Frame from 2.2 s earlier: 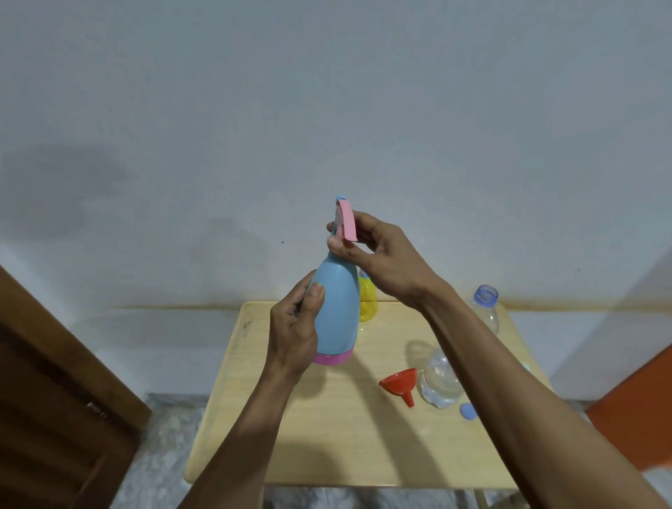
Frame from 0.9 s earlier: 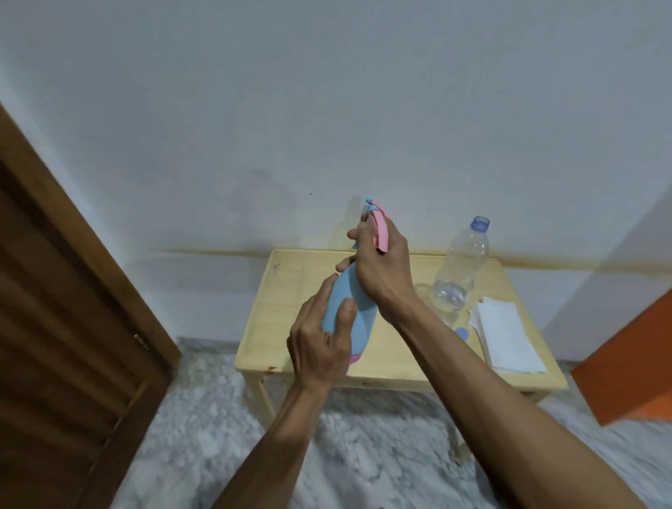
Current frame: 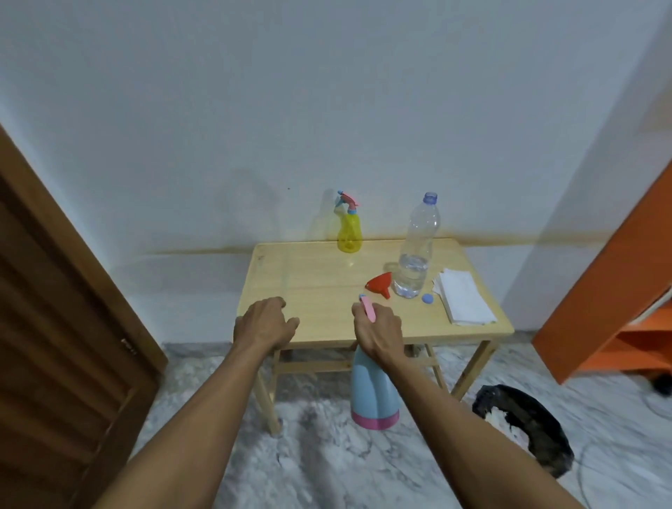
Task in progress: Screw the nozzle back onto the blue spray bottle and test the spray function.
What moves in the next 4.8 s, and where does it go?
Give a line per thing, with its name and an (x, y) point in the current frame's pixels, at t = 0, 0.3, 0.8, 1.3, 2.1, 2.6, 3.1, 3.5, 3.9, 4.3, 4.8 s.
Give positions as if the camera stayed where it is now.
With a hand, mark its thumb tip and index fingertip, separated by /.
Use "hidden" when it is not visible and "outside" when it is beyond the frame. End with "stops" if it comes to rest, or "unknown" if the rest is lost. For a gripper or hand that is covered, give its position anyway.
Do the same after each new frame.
blue spray bottle: (374, 382) (366, 397) (364, 396) (354, 397) (343, 388) (353, 288) (325, 231) (308, 216) (298, 220) (298, 226) (299, 232)
left hand: (297, 315)/(281, 300) (299, 335)/(282, 321) (297, 337)/(280, 324) (283, 339)/(266, 326) (265, 343)/(251, 331) (332, 299)/(319, 275) (334, 240)/(321, 221) (322, 216)/(305, 211) (307, 225)/(295, 219) (308, 233)/(295, 226) (304, 244)/(288, 239)
right hand: (361, 304)/(362, 329) (350, 320)/(352, 343) (350, 315)/(355, 334) (335, 317)/(342, 336) (330, 316)/(334, 334) (349, 221)/(342, 240) (312, 184)/(313, 187) (303, 201)/(307, 197) (298, 210)/(301, 203) (298, 217)/(300, 209) (307, 215)/(315, 208)

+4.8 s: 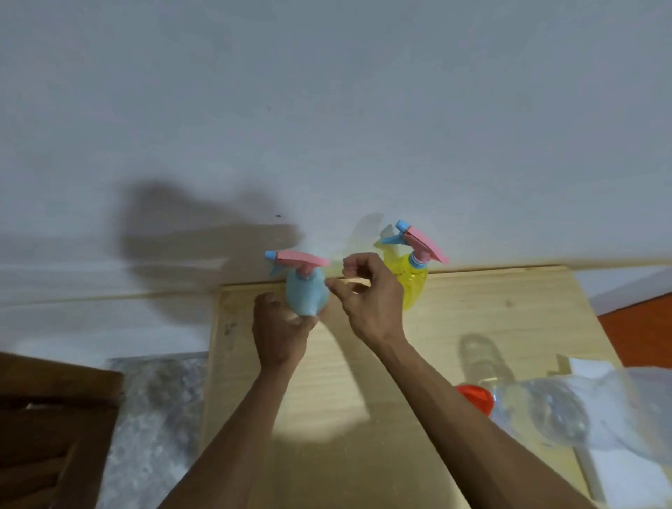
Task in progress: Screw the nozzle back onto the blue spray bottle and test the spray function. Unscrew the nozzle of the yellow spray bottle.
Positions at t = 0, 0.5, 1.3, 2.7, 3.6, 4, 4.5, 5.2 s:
yellow spray bottle: (410, 282) (398, 287) (397, 360) outside (362, 492) (372, 437) (382, 420) (380, 418)
pink and blue spray nozzle with tube: (419, 244) (423, 243) (420, 262) (605, 482) outside (434, 366) (400, 356) (432, 403)
left hand: (319, 318)/(285, 304) (414, 303)/(384, 266) (430, 368)/(390, 320) outside outside/(346, 468) (405, 476)/(369, 415) (414, 454)/(377, 401) (409, 453)/(379, 403)
right hand: (329, 281)/(346, 266) (408, 260)/(424, 240) (403, 294)/(411, 283) (550, 456)/(504, 451) (629, 362)/(608, 358) (430, 369)/(427, 376) (397, 357)/(408, 361) (471, 419)/(474, 388)

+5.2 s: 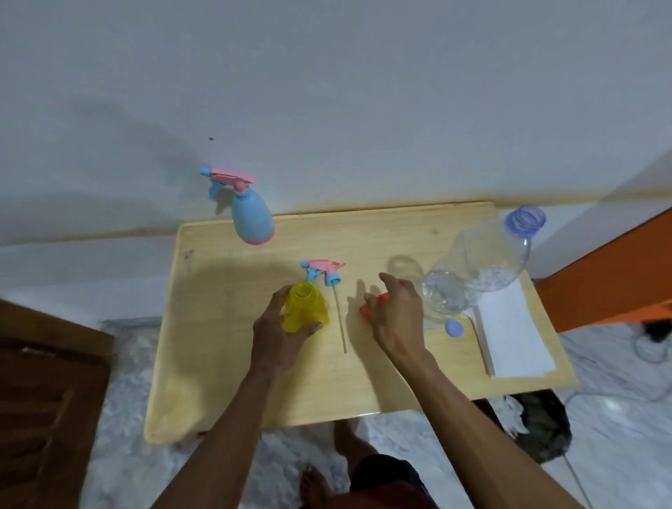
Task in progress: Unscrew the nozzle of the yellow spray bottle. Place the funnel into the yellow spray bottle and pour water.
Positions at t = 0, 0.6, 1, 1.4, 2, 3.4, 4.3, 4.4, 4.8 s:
red funnel: (374, 305) (379, 304) (345, 237) (308, 266) (303, 280) stops
clear plastic water bottle: (478, 264) (478, 264) (478, 264) (478, 264) (478, 264) (485, 234) (419, 263) (423, 265) (423, 268)
left hand: (323, 327)/(298, 289) (324, 327)/(298, 288) (326, 327)/(298, 288) (322, 326)/(297, 290) (327, 334)/(292, 289) (330, 300)/(275, 262) (330, 302)/(288, 259) stops
right hand: (372, 297)/(379, 277) (379, 315)/(383, 306) (345, 262)/(360, 258) (315, 290)/(326, 284) (317, 308)/(321, 278) (458, 226)/(550, 183) (385, 271)/(344, 217) (390, 273)/(347, 221) (397, 277)/(352, 229)

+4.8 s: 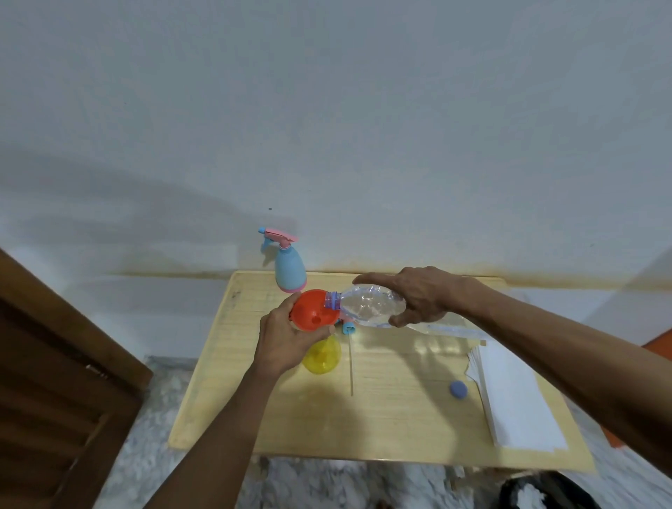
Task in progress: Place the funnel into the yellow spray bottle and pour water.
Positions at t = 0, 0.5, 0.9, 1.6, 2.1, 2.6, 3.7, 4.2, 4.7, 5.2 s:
red funnel: (314, 311) (315, 311) (315, 311) (315, 312) (314, 309) (314, 310) (311, 308) (308, 293) (386, 333) (392, 358)
clear plastic water bottle: (412, 311) (414, 310) (416, 310) (419, 319) (426, 313) (434, 313) (441, 317) (442, 317) (446, 311) (447, 310)
left hand: (335, 328)/(310, 292) (336, 328)/(310, 292) (336, 328)/(309, 292) (336, 330)/(312, 296) (332, 328)/(308, 295) (334, 327)/(304, 292) (333, 330)/(300, 302) (328, 312)/(296, 288) (401, 361)/(383, 320) (403, 376)/(388, 344)
right hand: (390, 316)/(356, 274) (393, 317)/(361, 272) (394, 317)/(361, 274) (393, 324)/(364, 275) (400, 302)/(424, 245) (418, 310)/(462, 272) (421, 323)/(474, 293) (424, 324)/(470, 293) (427, 323)/(473, 287) (431, 327)/(471, 290)

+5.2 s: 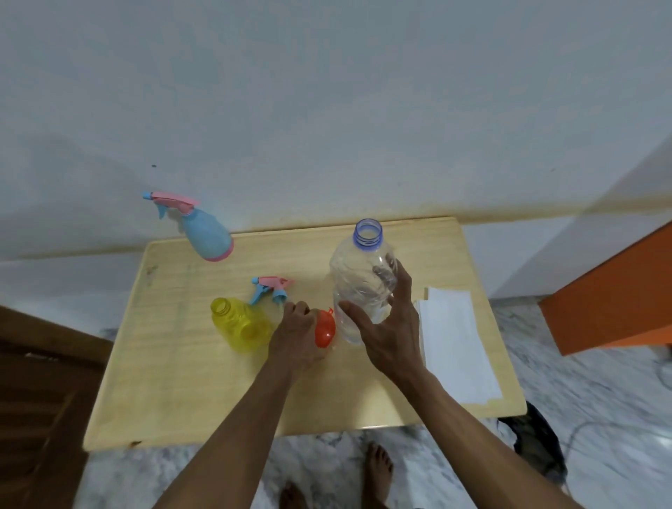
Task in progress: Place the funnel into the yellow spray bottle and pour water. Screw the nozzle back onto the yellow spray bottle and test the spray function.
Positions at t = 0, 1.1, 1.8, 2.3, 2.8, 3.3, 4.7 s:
yellow spray bottle: (240, 324) (240, 324) (235, 323) (232, 320) (180, 314) (152, 339) (131, 326)
pink and blue spray nozzle with tube: (273, 284) (273, 284) (264, 283) (268, 281) (219, 150) outside (64, 192)
red funnel: (323, 327) (309, 338) stops
left hand: (333, 347)/(319, 312) (259, 369)/(239, 351) (244, 335)/(212, 298) (243, 323)/(219, 297) (187, 321)/(161, 292) (151, 351)/(124, 303) (100, 325)/(99, 260)
right hand: (343, 304)/(387, 257) (329, 331)/(378, 322) (261, 286)/(281, 280) (265, 286)/(283, 278) (218, 175)/(233, 138) outside (60, 257)/(65, 227)

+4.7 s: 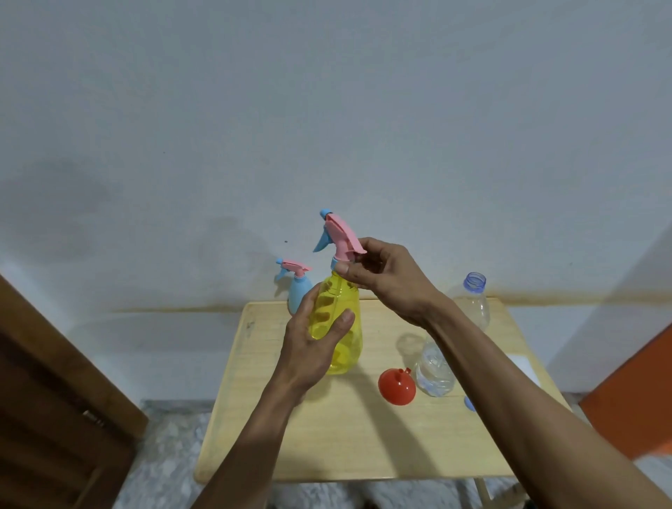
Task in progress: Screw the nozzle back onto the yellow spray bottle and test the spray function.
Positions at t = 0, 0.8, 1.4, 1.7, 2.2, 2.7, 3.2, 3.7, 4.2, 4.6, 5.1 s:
yellow spray bottle: (337, 323) (335, 309) (341, 308) (342, 305) (342, 307) (350, 318) (354, 316) (361, 314) (357, 350) (361, 383) outside
pink and blue spray nozzle with tube: (341, 235) (339, 215) (342, 214) (345, 216) (337, 223) (345, 217) (355, 217) (362, 217) (367, 243) (380, 266) (510, 405)
left hand: (350, 307)/(329, 278) (340, 286)/(331, 262) (345, 285)/(335, 261) (347, 283)/(337, 261) (348, 283)/(339, 261) (355, 294)/(359, 279) (365, 294)/(363, 278) (373, 292)/(363, 268) (368, 334)/(365, 311) (361, 358)/(364, 341) (350, 473)/(327, 436)
right hand: (339, 266)/(336, 253) (332, 249)/(321, 246) (335, 243)/(322, 244) (335, 242)/(327, 237) (341, 239)/(336, 227) (342, 235)/(338, 211) (344, 220)/(339, 220) (347, 212)/(355, 222) (344, 246)/(331, 241) (356, 260)/(339, 264) (466, 385)/(463, 394)

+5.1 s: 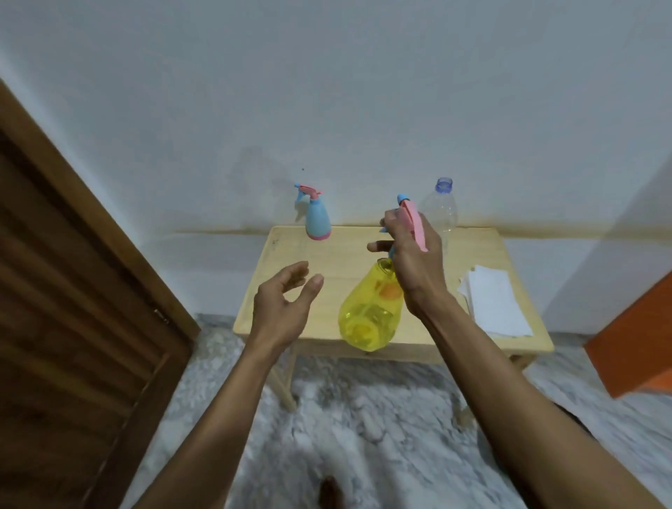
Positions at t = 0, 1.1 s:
yellow spray bottle: (373, 306) (324, 461)
pink and blue spray nozzle with tube: (412, 220) (330, 348)
left hand: (319, 276)/(309, 263) (251, 384)/(241, 358)
right hand: (388, 213)/(385, 217) (317, 338)/(329, 361)

